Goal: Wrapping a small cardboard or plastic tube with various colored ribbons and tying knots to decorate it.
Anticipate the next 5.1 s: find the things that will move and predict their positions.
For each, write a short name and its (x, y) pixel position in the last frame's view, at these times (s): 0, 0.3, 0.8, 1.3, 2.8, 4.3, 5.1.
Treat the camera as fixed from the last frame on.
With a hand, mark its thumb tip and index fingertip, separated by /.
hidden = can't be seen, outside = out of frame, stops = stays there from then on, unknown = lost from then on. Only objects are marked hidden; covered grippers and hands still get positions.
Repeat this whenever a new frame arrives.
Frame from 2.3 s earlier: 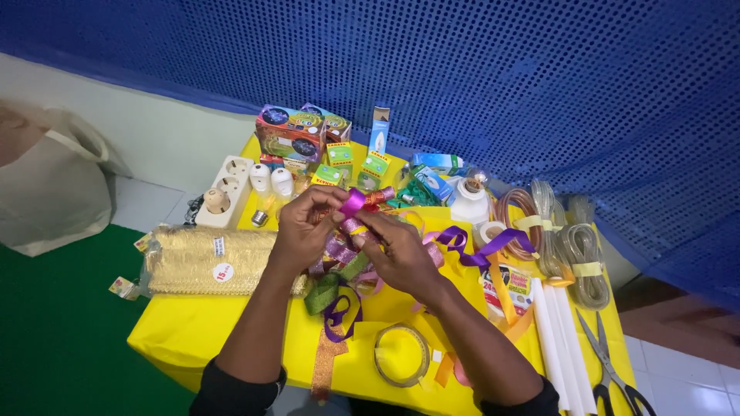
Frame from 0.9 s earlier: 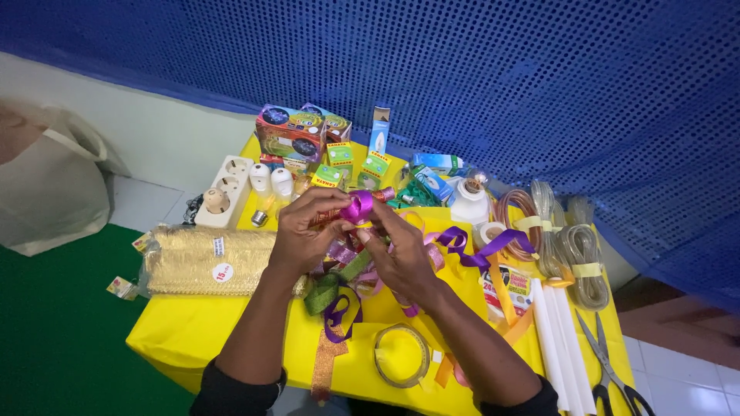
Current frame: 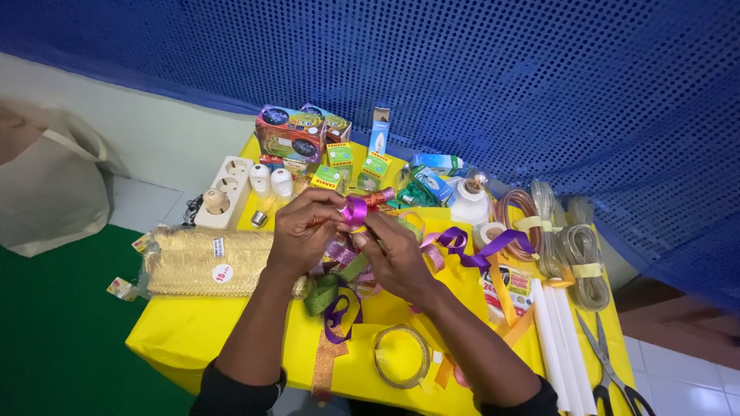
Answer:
left hand: (346, 214)/(345, 217) (345, 214)/(345, 222) (341, 221)/(335, 222) (337, 213)/(334, 214) (348, 222)/(339, 213) (344, 228)/(341, 219) (344, 232)/(340, 226)
right hand: (358, 231)/(343, 216) (361, 232)/(344, 213) (360, 232)/(347, 205) (370, 228)/(360, 198) (364, 229)/(345, 209) (362, 236)/(355, 211) (353, 234)/(354, 232)

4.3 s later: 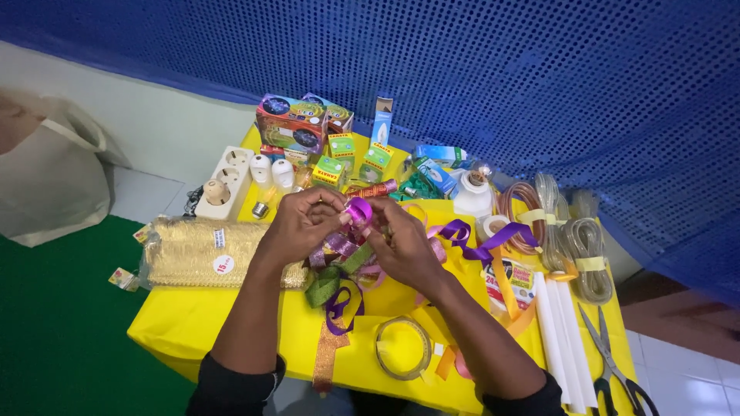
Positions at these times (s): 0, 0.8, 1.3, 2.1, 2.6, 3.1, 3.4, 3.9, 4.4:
right hand: (364, 230)/(358, 204) (356, 228)/(356, 225) (357, 225)/(359, 224) (364, 222)/(361, 223) (366, 221)/(360, 219) (366, 223)/(362, 224) (364, 224)/(360, 223) (363, 231)/(361, 233) (362, 232)/(359, 235)

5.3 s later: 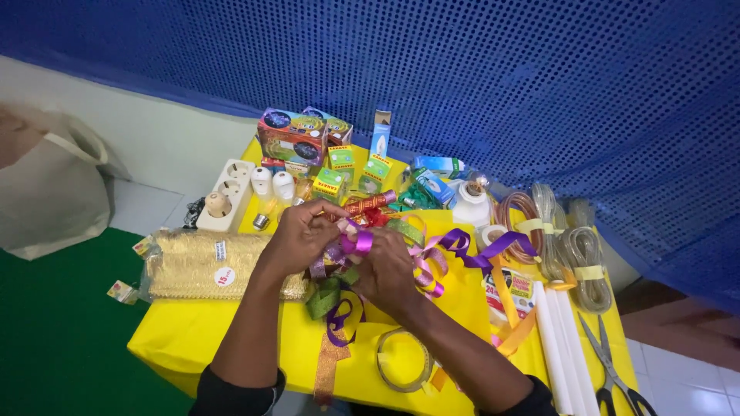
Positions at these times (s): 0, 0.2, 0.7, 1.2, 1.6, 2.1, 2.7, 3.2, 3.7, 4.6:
ribbon-wrapped tube with magenta ribbon end: (360, 238) (363, 236) (388, 230) (387, 229) (386, 229) (379, 229) (378, 234) (377, 232) (377, 238) (385, 229)
left hand: (342, 228)/(351, 216) (341, 231)/(350, 218) (346, 221)/(348, 209) (344, 221)/(347, 210) (341, 216)/(348, 209) (353, 228)/(357, 217) (367, 242)/(368, 228) (359, 242)/(359, 227) (369, 245)/(370, 234) (373, 235)/(371, 231)
right hand: (356, 249)/(351, 248) (358, 247)/(354, 239) (362, 243)/(364, 235) (360, 244)/(362, 236) (359, 246)/(361, 246) (375, 236)/(375, 239) (384, 226)/(386, 233) (383, 228)/(384, 231) (384, 226)/(382, 229) (391, 216)/(390, 218)

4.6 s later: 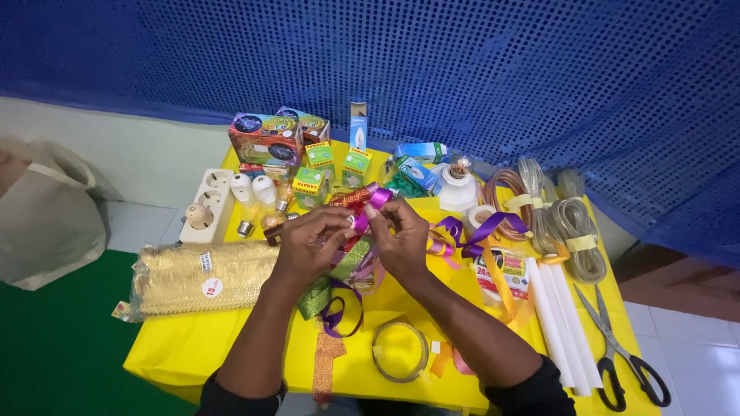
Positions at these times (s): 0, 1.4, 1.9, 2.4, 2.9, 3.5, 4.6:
left hand: (354, 230)/(351, 226) (361, 228)/(353, 226) (361, 229)/(354, 229) (361, 229)/(360, 214) (361, 231)/(361, 220) (359, 230)/(360, 217) (358, 222)/(344, 219)

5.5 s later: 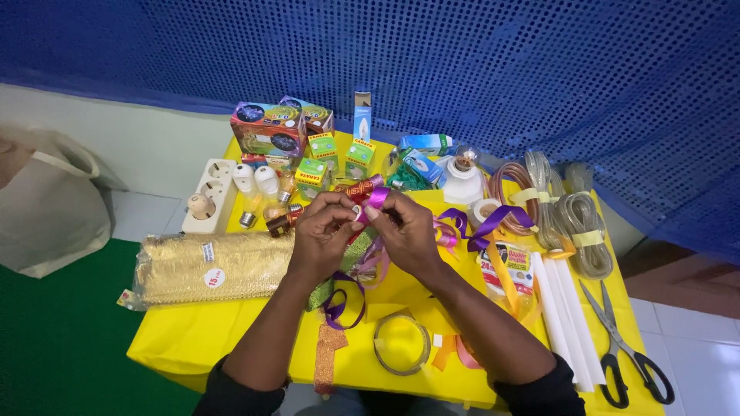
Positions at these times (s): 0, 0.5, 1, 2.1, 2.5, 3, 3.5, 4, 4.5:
ribbon-wrapped tube with magenta ribbon end: (367, 214) (373, 215) (371, 220) (370, 210) (366, 207) (363, 210) (358, 206) (351, 205) (353, 212)
left hand: (361, 219)/(357, 218) (369, 223)/(361, 222) (372, 231)/(363, 223) (357, 216)/(358, 211) (355, 216)/(351, 213) (342, 208)/(337, 206) (344, 211)/(337, 203) (342, 212)/(335, 209) (334, 211)/(338, 210)
right hand: (367, 208)/(369, 216) (368, 209)/(374, 215) (375, 206)/(379, 218) (372, 211)/(373, 209) (369, 211)/(364, 202) (363, 219)/(360, 200) (359, 222)/(363, 202) (354, 222)/(353, 204) (360, 223)/(351, 204)

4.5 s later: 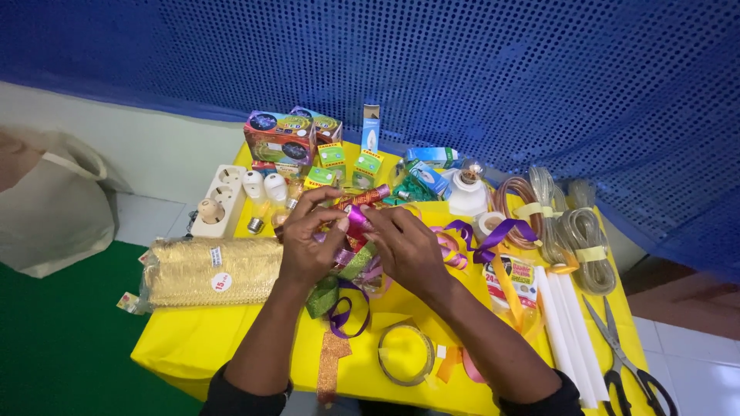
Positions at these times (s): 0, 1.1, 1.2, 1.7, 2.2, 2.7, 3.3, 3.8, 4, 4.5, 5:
ribbon-wrapped tube with magenta ribbon end: (362, 221) (362, 225) (363, 226) (370, 228) (373, 228) (377, 235) (369, 223) (369, 224) (370, 223) (378, 222) (379, 226)
left hand: (344, 219)/(348, 219) (353, 222)/(354, 223) (353, 222)/(356, 224) (364, 224)/(366, 229) (365, 227)/(365, 233) (369, 237)/(369, 237) (352, 210)/(354, 214) (360, 217)/(357, 220) (360, 217)/(357, 219) (358, 217)/(356, 213) (359, 224)/(356, 222)
right hand: (369, 232)/(360, 213) (355, 243)/(359, 231) (355, 242)/(362, 233) (366, 234)/(372, 240) (370, 235)/(375, 237) (371, 241)/(375, 221) (372, 235)/(370, 213) (369, 236)/(368, 217) (375, 235)/(371, 213) (389, 233)/(375, 215) (387, 237)/(380, 215)

